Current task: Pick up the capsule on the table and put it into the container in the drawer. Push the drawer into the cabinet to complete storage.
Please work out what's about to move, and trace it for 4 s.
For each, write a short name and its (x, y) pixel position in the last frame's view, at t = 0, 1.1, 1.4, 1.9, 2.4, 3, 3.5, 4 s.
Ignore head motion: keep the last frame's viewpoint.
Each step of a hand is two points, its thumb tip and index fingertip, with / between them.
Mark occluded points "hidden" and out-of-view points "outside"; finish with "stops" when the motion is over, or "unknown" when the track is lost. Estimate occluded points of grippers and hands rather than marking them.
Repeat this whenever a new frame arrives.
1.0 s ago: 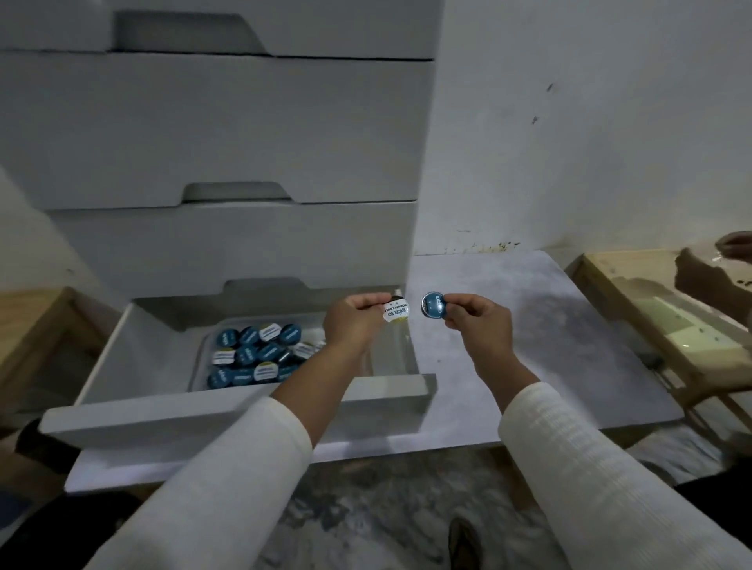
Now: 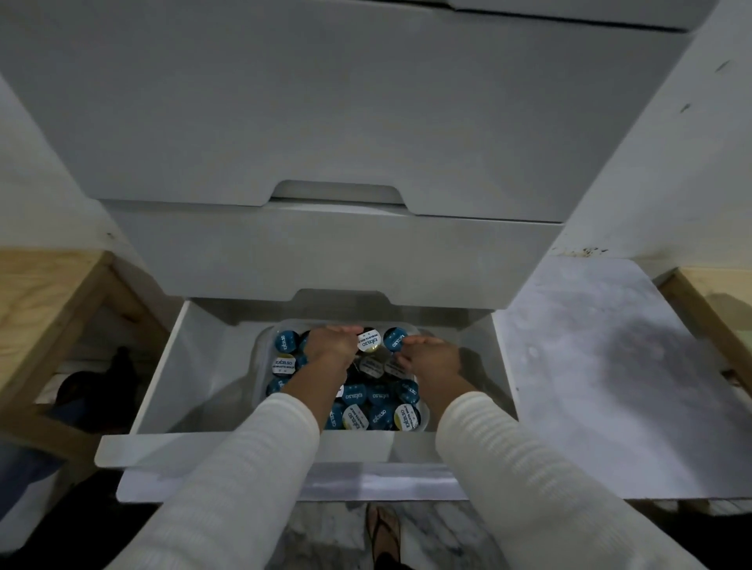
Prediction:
white plastic drawer: (317, 447) (317, 447) (317, 447) (317, 447) (317, 447) (317, 447) (336, 432) (340, 352)
left hand: (354, 338)/(359, 331) (354, 332)/(361, 330) (352, 323)/(358, 338) (338, 345)/(339, 337) (328, 519)/(275, 472) (287, 509)/(169, 502) (307, 436)/(192, 436) (311, 349)/(216, 345)
right hand: (402, 348)/(403, 333) (401, 342)/(409, 354) (400, 355)/(398, 351) (418, 361)/(424, 341) (411, 533)/(458, 474) (389, 512)/(484, 489) (387, 432)/(473, 427) (384, 346)/(459, 343)

